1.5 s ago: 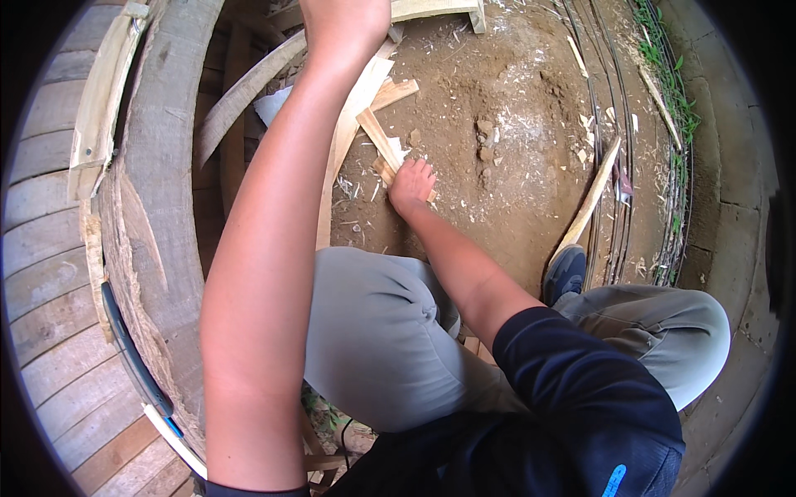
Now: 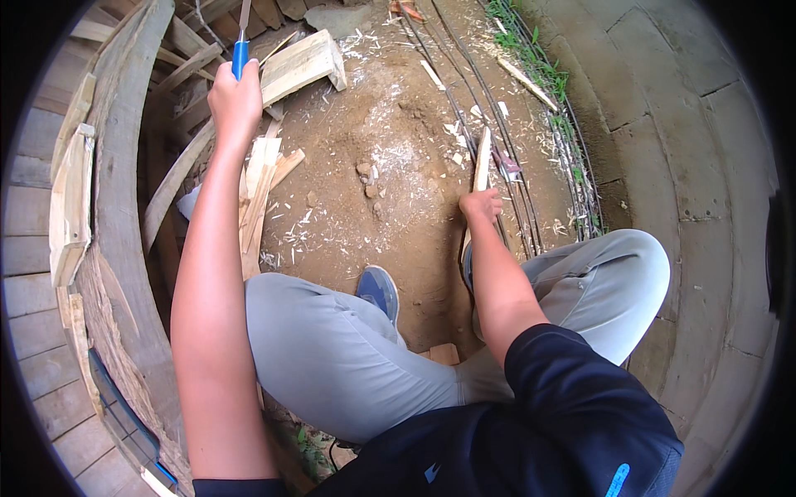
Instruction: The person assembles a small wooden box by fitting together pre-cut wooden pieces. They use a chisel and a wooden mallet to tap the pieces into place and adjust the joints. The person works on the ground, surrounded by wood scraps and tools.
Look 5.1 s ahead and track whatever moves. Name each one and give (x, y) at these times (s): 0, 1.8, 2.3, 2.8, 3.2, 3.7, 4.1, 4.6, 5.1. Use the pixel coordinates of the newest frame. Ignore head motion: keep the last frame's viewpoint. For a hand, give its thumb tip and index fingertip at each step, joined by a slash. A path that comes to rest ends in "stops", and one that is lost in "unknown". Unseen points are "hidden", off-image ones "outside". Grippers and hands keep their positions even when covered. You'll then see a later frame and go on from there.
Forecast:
blue-handled chisel: (241, 47) (246, 53) (258, 45) (254, 47) (255, 48) (265, 41) (252, 48) (234, 53) (233, 60)
long pointed wooden stick: (480, 184) (436, 202) (462, 172) (462, 127) (457, 113) (448, 107) (368, 129) (340, 144) (307, 213)
small flat wood scrap: (433, 75) (433, 75) (433, 75) (433, 75) (432, 71) (373, 80) (336, 99) (281, 121) (297, 154)
left hand: (253, 59)/(245, 75) (256, 65)/(247, 82) (269, 59)/(258, 75) (260, 67)/(252, 84) (262, 67)/(254, 86) (273, 60)/(263, 78) (259, 65)/(250, 86) (247, 65)/(241, 84) (244, 69)/(239, 88)
right hand: (471, 195)/(491, 197) (427, 191)/(433, 188) (451, 161)/(462, 156) (446, 131)/(459, 123) (449, 120)/(460, 109) (440, 114)/(449, 103) (370, 158)/(377, 140) (347, 160)/(356, 144) (319, 219)/(322, 199)

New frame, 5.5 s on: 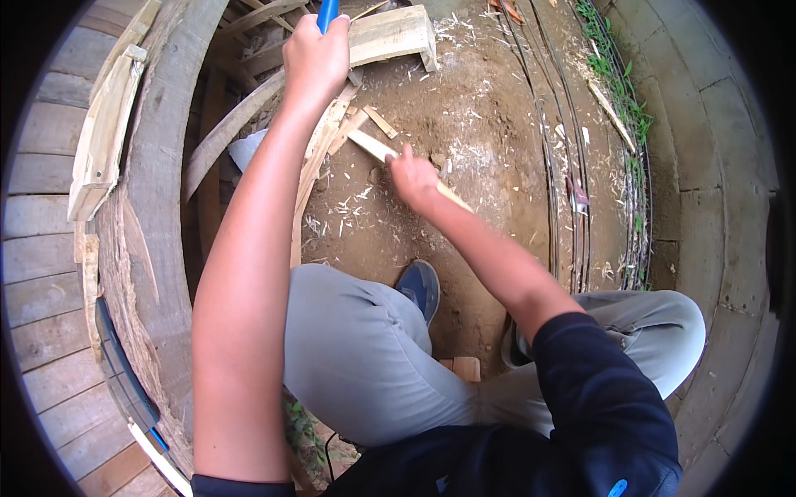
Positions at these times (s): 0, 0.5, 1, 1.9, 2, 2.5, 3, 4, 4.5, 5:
blue-handled chisel: (330, 9) (334, 5) (308, 12) (312, 27) (312, 31) (341, 5) (353, 22) (386, 76) (419, 169) (350, 425)
long pointed wooden stick: (407, 168) (403, 165) (364, 193) (340, 213) (348, 213) (356, 163) (419, 150) (556, 121) (586, 129) (716, 418)
small flat wood scrap: (381, 122) (384, 115) (350, 113) (350, 113) (350, 113) hidden hidden hidden hidden hidden
flat tan wood offcut: (347, 130) (330, 146) (314, 161) hidden hidden hidden hidden hidden hidden hidden
left hand: (344, 17)/(331, 35) (344, 16)/(332, 37) (321, 24)/(312, 47) (333, 16)/(324, 33) (333, 18)/(323, 37) (354, 13)/(339, 34) (353, 43)/(344, 59) (384, 103)/(374, 108) (433, 196)/(416, 207) (365, 471)/(338, 447)
right hand: (403, 171)/(395, 162) (389, 162)/(400, 147) (354, 189)/(364, 173) (331, 206)/(335, 198) (334, 205)/(339, 195) (348, 152)/(352, 150) (420, 159)/(416, 146) (554, 153)/(532, 134) (595, 195)/(593, 161) (699, 431)/(699, 427)

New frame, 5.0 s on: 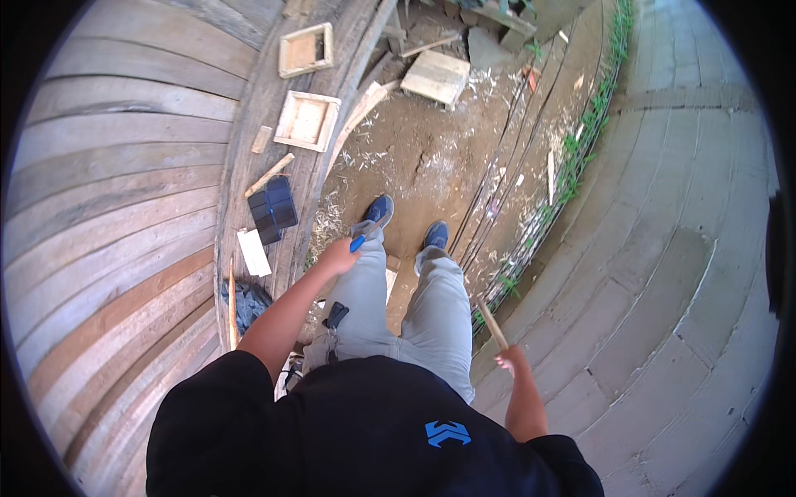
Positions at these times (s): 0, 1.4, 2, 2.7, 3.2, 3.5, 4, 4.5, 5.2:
blue-handled chisel: (359, 240) (324, 320) (351, 312) (359, 326) (299, 173) (320, 147) (313, 82) (305, 81) (305, 81)
long pointed wooden stick: (502, 344) (472, 114) (330, 40) (317, 13) stops
left hand: (360, 253)/(350, 248) (345, 326)/(343, 330) (377, 318)/(382, 330) (384, 334)/(397, 338) (337, 193)/(337, 191) (350, 197)/(348, 190) (476, 358)/(473, 355) (461, 343)/(458, 339) (403, 335)/(411, 342)
right hand: (498, 355)/(500, 354) (499, 136)/(505, 117) (351, 48)/(359, 33) (361, 48)/(362, 27) (318, 189)/(331, 200) (339, 158)/(352, 155) (332, 89)/(328, 79) (377, 102)/(372, 86) (333, 192)/(342, 184)

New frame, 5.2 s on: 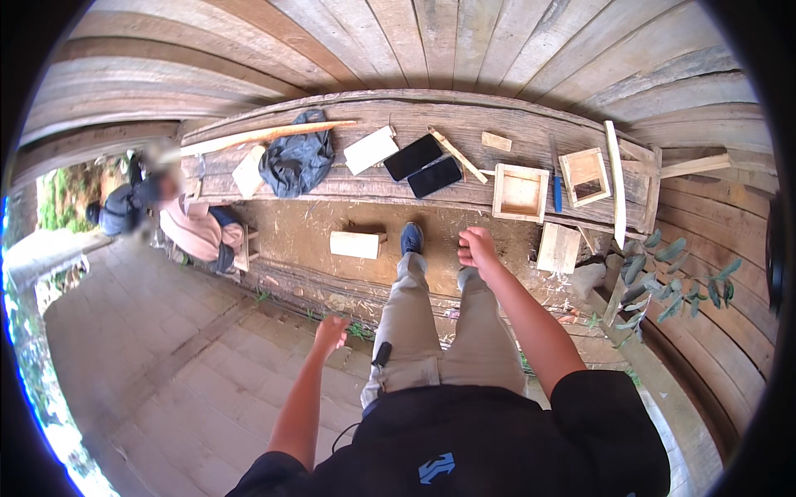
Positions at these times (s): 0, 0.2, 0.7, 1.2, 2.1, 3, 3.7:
black smartphone: (413, 157) (413, 157) (420, 150) (416, 156) (328, 317) (364, 304) (361, 362)
dark blue-edged smartphone: (435, 176) (435, 176) (435, 176) (442, 193) hidden hidden hidden
left hand: (348, 321)/(344, 328) (373, 215)/(365, 205) (425, 165)/(419, 136) (421, 165)/(415, 146) (334, 297)/(332, 274) (368, 288)/(371, 294) (373, 316)/(390, 323)
right hand: (461, 234)/(465, 232) (432, 195)/(451, 204) (423, 188)/(443, 203) (441, 207)/(447, 207) (517, 305)/(525, 294) (517, 304)/(532, 306) (514, 295)/(535, 310)

